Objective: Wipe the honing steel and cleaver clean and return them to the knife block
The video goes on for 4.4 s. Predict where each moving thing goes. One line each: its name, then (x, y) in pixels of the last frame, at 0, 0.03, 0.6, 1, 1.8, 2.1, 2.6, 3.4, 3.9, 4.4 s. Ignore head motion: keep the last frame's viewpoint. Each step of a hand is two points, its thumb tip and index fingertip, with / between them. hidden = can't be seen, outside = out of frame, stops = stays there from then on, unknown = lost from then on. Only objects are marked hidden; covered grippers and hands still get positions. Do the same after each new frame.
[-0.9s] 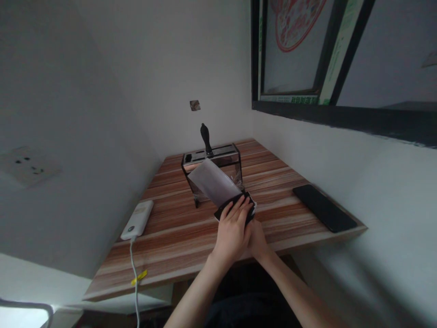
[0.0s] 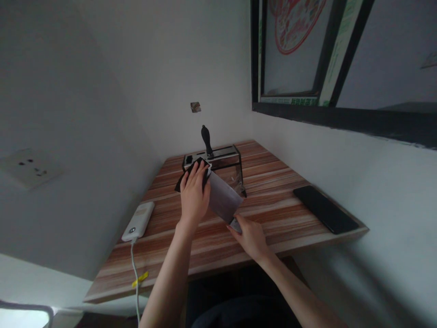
steel cleaver: (216, 192) (216, 192) (208, 177) (206, 177) (204, 178) (217, 192) (219, 194) (213, 190) (212, 191) (222, 197)
black and white wiping cloth: (195, 172) (194, 172) (218, 191) (234, 209) (213, 190) (195, 174) (197, 175) (233, 211) (233, 210) (204, 181)
left hand: (207, 180)/(209, 165) (207, 180)/(209, 165) (230, 204)/(235, 189) (246, 225)/(253, 207) (225, 200)/(229, 184) (207, 182)/(209, 166) (210, 187)/(213, 171) (246, 227)/(253, 209) (244, 227)/(252, 208) (215, 192)/(219, 176)

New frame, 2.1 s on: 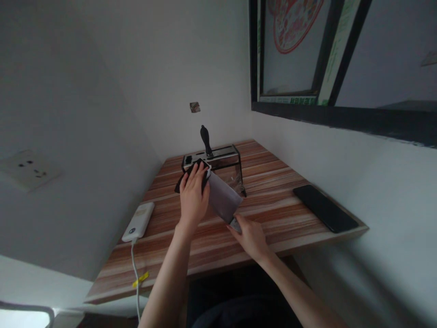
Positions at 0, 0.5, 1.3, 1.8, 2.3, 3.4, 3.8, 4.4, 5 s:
steel cleaver: (216, 192) (219, 194) (213, 190) (212, 191) (222, 197) (213, 189) (211, 188) (208, 186) (214, 192)
black and white wiping cloth: (194, 174) (197, 175) (233, 211) (232, 210) (203, 181) (232, 209) (235, 211) (221, 196) (192, 171)
left hand: (206, 182)/(208, 167) (209, 187)/(213, 171) (246, 227)/(253, 209) (244, 227)/(251, 208) (215, 192)/(219, 176) (244, 223)/(250, 206) (247, 228)/(254, 210) (234, 211)/(239, 196) (202, 179)/(203, 163)
right hand: (231, 226)/(232, 220) (231, 225)/(231, 220) (238, 230)/(235, 228) (237, 230)/(234, 230) (230, 226)/(231, 221) (238, 228)/(236, 229) unknown

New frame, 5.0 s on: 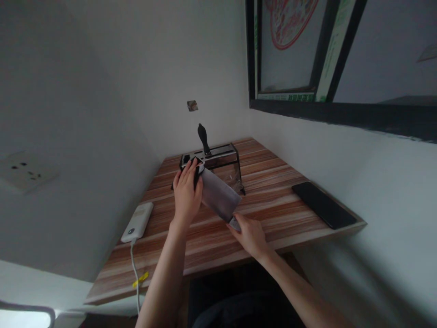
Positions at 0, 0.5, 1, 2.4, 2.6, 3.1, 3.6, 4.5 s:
steel cleaver: (213, 190) (202, 176) (212, 189) (214, 191) (216, 193) (212, 183) (213, 186) (216, 191)
black and white wiping cloth: (190, 170) (210, 185) (235, 208) (191, 173) (192, 175) (226, 198) (233, 206) (192, 172)
left hand: (200, 178)/(201, 162) (224, 197)/(227, 182) (249, 223)/(255, 207) (203, 181)/(205, 166) (206, 186)/(209, 169) (240, 214)/(247, 198) (245, 223)/(253, 204) (207, 181)/(209, 166)
right hand: (230, 224)/(231, 220) (231, 223)/(233, 219) (242, 225)/(237, 227) (230, 224)/(231, 220) (230, 225)/(231, 220) (237, 225)/(235, 223) (238, 228)/(235, 230) (231, 224)/(231, 219)

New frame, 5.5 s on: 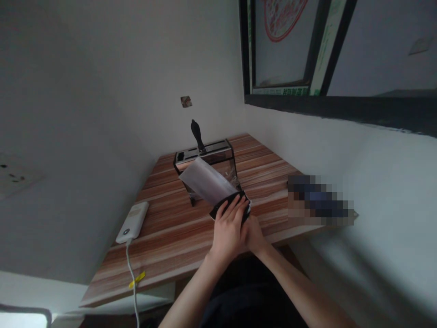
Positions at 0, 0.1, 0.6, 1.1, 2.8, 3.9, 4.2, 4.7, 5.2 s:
steel cleaver: (210, 184) (207, 184) (204, 181) (216, 189) (208, 184) (215, 191) (197, 172) (209, 181) (208, 184)
black and white wiping cloth: (230, 204) (229, 205) (221, 193) (193, 170) (231, 204) (192, 171) (208, 181) (228, 200) (230, 201)
left hand: (243, 217)/(248, 200) (244, 220)/(249, 203) (234, 205)/(238, 191) (207, 178)/(208, 163) (245, 218)/(251, 203) (209, 182)/(207, 164) (225, 193)/(225, 176) (244, 214)/(248, 199) (246, 216)/(250, 200)
right hand: (235, 222)/(232, 223) (235, 222)/(231, 223) (230, 221)/(228, 215) (226, 220)/(228, 214) (234, 221)/(231, 222) (227, 221)/(228, 215) (227, 219)/(228, 215) (235, 221)/(232, 221) (234, 223)/(231, 222)

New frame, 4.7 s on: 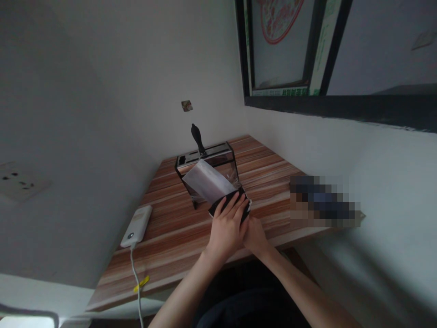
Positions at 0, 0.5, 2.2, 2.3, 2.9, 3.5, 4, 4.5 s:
steel cleaver: (211, 184) (210, 186) (207, 189) (207, 188) (197, 179) (214, 191) (203, 178) (213, 187)
black and white wiping cloth: (230, 202) (232, 204) (229, 206) (229, 206) (208, 187) (186, 174) (215, 191) (230, 207)
left hand: (247, 216)/(250, 201) (249, 218)/(252, 203) (245, 220)/(248, 202) (245, 221)/(249, 203) (224, 199)/(226, 183) (201, 182)/(200, 166) (231, 203)/(234, 188) (247, 220)/(252, 206)

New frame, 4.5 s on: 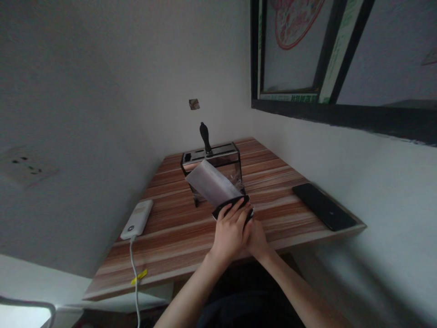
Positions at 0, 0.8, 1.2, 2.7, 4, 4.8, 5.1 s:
steel cleaver: (216, 186) (230, 184) (256, 178) (229, 94) (225, 121) (222, 146) (221, 163)
black and white wiping cloth: (233, 207) (183, 192) (236, 209) (243, 217) stops
left hand: (249, 221)/(255, 208) (170, 192)/(176, 186) (232, 211)/(234, 209) (240, 219)/(241, 219) stops
right hand: (239, 227)/(236, 227) (235, 219)/(236, 217) (246, 215)/(246, 213) (259, 85)/(261, 72) (243, 100)/(242, 92) (226, 123)/(227, 125) (223, 131)/(225, 133)

